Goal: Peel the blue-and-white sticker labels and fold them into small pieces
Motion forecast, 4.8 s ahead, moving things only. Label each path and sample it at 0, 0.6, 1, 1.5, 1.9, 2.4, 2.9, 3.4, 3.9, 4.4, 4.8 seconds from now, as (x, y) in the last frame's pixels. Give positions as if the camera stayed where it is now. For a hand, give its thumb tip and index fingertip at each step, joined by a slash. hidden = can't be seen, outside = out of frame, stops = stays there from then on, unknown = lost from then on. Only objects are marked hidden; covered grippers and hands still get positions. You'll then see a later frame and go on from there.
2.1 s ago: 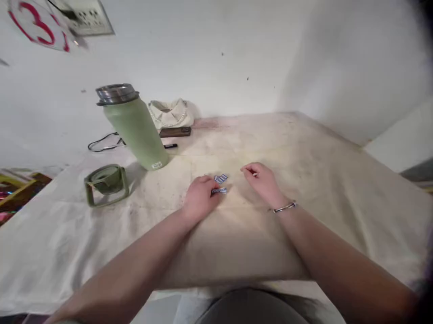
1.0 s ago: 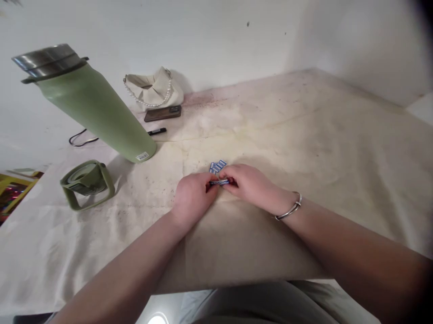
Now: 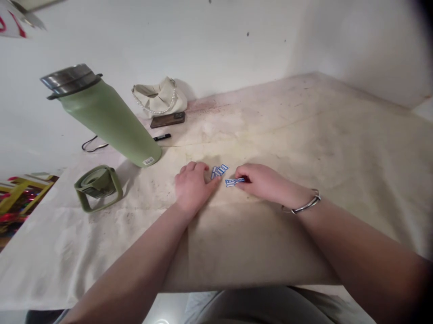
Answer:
stack of blue-and-white sticker labels: (233, 182) (235, 180) (234, 180) (234, 184) (232, 186) (229, 187) (225, 187) (226, 182) (211, 172) (224, 191) (224, 190)
small bunch of blue-and-white sticker labels: (219, 171) (220, 171) (213, 167) (234, 191) hidden hidden hidden hidden hidden hidden hidden
left hand: (217, 176)/(207, 171) (220, 177)/(213, 175) (210, 172)/(207, 175) (227, 194)/(224, 196) (223, 191)/(226, 189) (224, 191)/(223, 192) (225, 188)/(225, 189) (219, 187)/(221, 186) (210, 175)/(208, 176) (229, 191)/(225, 189) (230, 190)/(225, 188)
right hand: (238, 183)/(239, 184) (237, 182)/(237, 184) (238, 181)/(239, 184) (238, 189)/(236, 190) (243, 188)/(232, 187) (245, 179)/(238, 185) (233, 183)/(230, 179) (237, 172)/(237, 172) (231, 178)/(233, 177) (234, 184)/(227, 193) (233, 183)/(228, 189)

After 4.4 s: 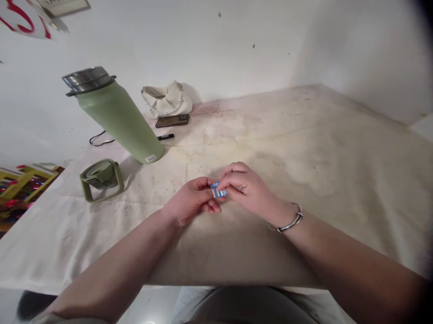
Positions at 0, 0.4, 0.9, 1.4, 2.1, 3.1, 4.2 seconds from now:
left hand: (224, 191)/(220, 189) (224, 190)/(220, 189) (221, 192)/(224, 190) (214, 189)/(215, 187) (213, 193)/(213, 191) (214, 195)/(217, 195) (215, 180)/(218, 191)
right hand: (229, 185)/(220, 192) (228, 184)/(222, 189) (230, 185)/(224, 190) (234, 174)/(228, 171) (226, 193)/(224, 183) (225, 193)/(225, 195) (221, 191)/(225, 193)

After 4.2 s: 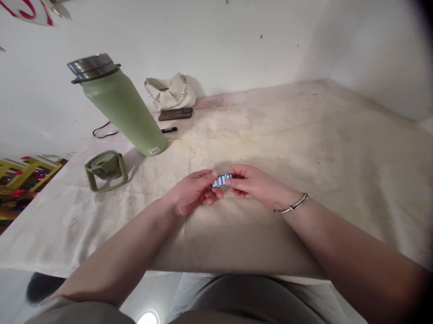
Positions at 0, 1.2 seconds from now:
left hand: (219, 171)/(221, 183) (217, 185)/(224, 182)

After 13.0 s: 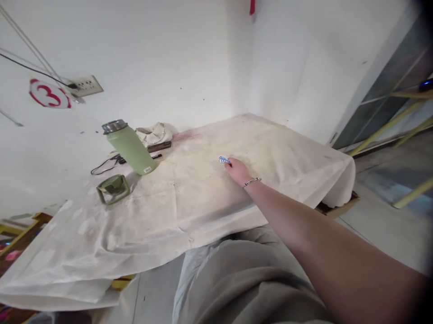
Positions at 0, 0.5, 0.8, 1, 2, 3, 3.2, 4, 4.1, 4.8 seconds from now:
stack of blue-and-white sticker labels: (224, 161) (224, 162) (223, 162) (223, 162) (206, 184) (199, 166) stops
right hand: (224, 164)/(227, 165) (225, 164)/(227, 167) (225, 164)/(227, 169) (225, 164)/(227, 170) (208, 186)/(210, 191) (201, 167)/(205, 172) (202, 172)/(202, 171) (201, 172)/(200, 171) (201, 171)/(200, 171) (201, 170)/(203, 175)

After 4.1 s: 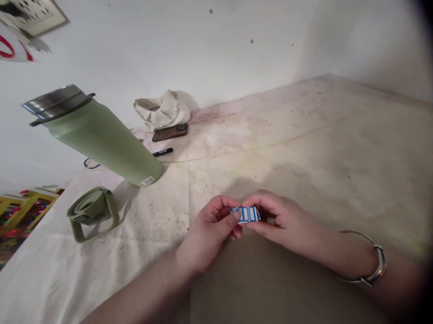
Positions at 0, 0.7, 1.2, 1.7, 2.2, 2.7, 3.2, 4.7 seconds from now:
stack of blue-and-white sticker labels: (246, 214) (245, 211) (243, 215) (246, 217) (260, 207) (265, 178) (282, 175) (273, 181)
left hand: (243, 213)/(241, 210) (242, 210)/(239, 216) (239, 207)/(235, 215) (237, 201)/(236, 214) (229, 196)/(236, 215) (235, 201)/(235, 209) (232, 209)/(222, 210) (229, 202)/(234, 209)
right hand: (247, 222)/(242, 214) (247, 217)/(248, 224) (246, 210)/(245, 217) (242, 209)/(234, 205) (253, 187)/(254, 201) (266, 176)/(265, 176) (281, 161)/(283, 174) (271, 187)/(263, 172)

